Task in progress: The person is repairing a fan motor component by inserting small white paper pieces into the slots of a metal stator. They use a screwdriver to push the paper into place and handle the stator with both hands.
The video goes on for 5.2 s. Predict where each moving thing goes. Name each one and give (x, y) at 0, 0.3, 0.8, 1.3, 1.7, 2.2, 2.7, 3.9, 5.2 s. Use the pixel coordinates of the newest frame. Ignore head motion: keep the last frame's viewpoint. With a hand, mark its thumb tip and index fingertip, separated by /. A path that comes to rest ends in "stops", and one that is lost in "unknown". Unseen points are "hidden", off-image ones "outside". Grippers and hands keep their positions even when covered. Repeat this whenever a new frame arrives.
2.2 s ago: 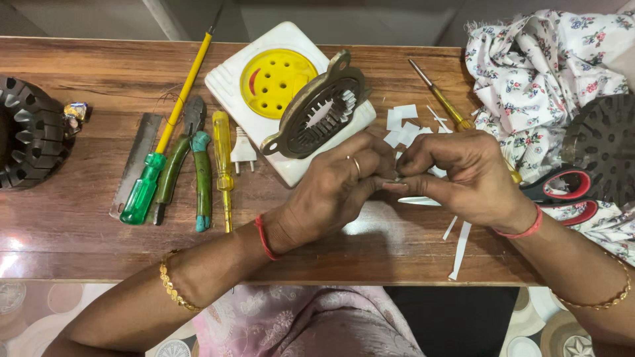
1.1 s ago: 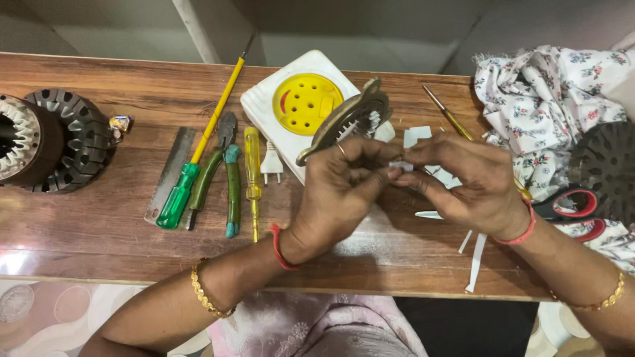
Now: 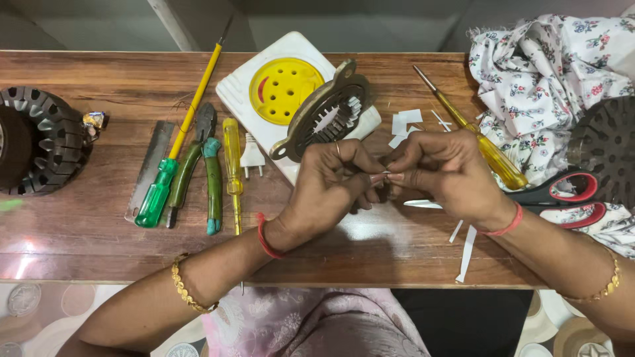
small white paper piece: (386, 174) (393, 174) (393, 176) (396, 173) (393, 172) (392, 170) (355, 146) (360, 129) (356, 135)
left hand: (369, 178)/(379, 177) (382, 175)/(390, 169) (382, 177)/(396, 165) (375, 174)/(389, 170) (375, 168)/(381, 167) (380, 171)/(389, 166) (349, 67)/(325, 38) (357, 93)/(348, 104) (351, 96)/(346, 105)
right hand: (396, 177)/(398, 175) (404, 175)/(407, 170) (410, 173)/(414, 170) (410, 174)/(409, 170) (393, 178)/(397, 165) (400, 173)/(401, 174) (381, 156)/(373, 151) (364, 134)/(373, 131) (364, 142)/(369, 140)

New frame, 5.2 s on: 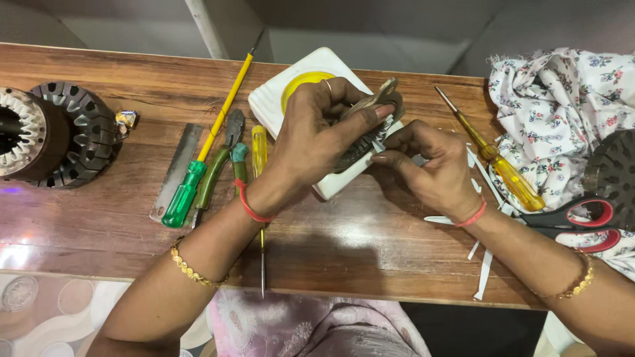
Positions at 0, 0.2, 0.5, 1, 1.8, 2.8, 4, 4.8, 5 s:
metal stator with mounting ears: (367, 126) (366, 126) (371, 125) (369, 125) (368, 124) (370, 124) (374, 127) (378, 132) (380, 127)
yellow tester screwdriver: (488, 152) (488, 152) (488, 152) (488, 152) (488, 152) (482, 142) (425, 182) (438, 191) (441, 194)
left hand: (383, 111)/(375, 118) (384, 112)/(375, 120) (385, 112)/(374, 121) (386, 111)/(375, 123) (383, 128)/(347, 68) (388, 118)/(348, 93) (377, 118)/(370, 82) (371, 146)/(367, 109) (373, 141)/(366, 106)
right hand: (385, 155)/(391, 152) (393, 154)/(391, 152) (393, 152)/(394, 145) (384, 146)/(401, 136) (381, 149)/(403, 142) (486, 155)/(487, 135) (449, 222)/(433, 190) (426, 178)/(411, 181) (422, 182)/(402, 169)

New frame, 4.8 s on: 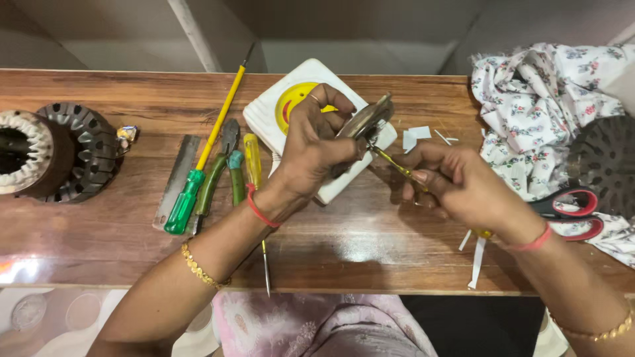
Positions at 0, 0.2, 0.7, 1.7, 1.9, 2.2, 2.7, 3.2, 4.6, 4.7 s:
yellow tester screwdriver: (425, 186) (426, 190) (406, 196) (479, 143) (413, 111) stops
left hand: (356, 147)/(350, 113) (358, 142)/(350, 110) (351, 146)/(344, 110) (347, 142)/(358, 83) (334, 135)/(339, 79) (326, 153)/(325, 109) (349, 157)/(339, 90) (348, 162)/(342, 93) (400, 229)/(407, 209) (404, 224)/(408, 204)
right hand: (413, 176)/(399, 179) (408, 179)/(389, 168) (413, 203)/(388, 178) (479, 154)/(486, 129) (453, 145)/(458, 120) (401, 121)/(384, 110) (393, 124)/(379, 115) (393, 127)/(381, 114) (413, 170)/(429, 145) (415, 170)/(432, 149)

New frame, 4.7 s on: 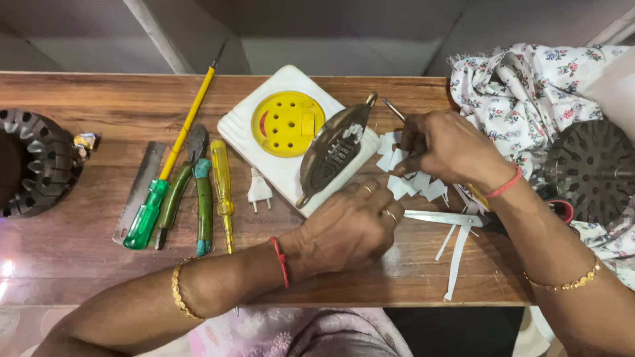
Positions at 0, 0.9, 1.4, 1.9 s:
small white paper piece: (393, 160) (397, 169) (396, 175) (396, 176)
left hand: (384, 232)/(388, 211) (391, 181)/(390, 180) stops
right hand: (397, 173)/(414, 150) (402, 184)/(402, 170) stops

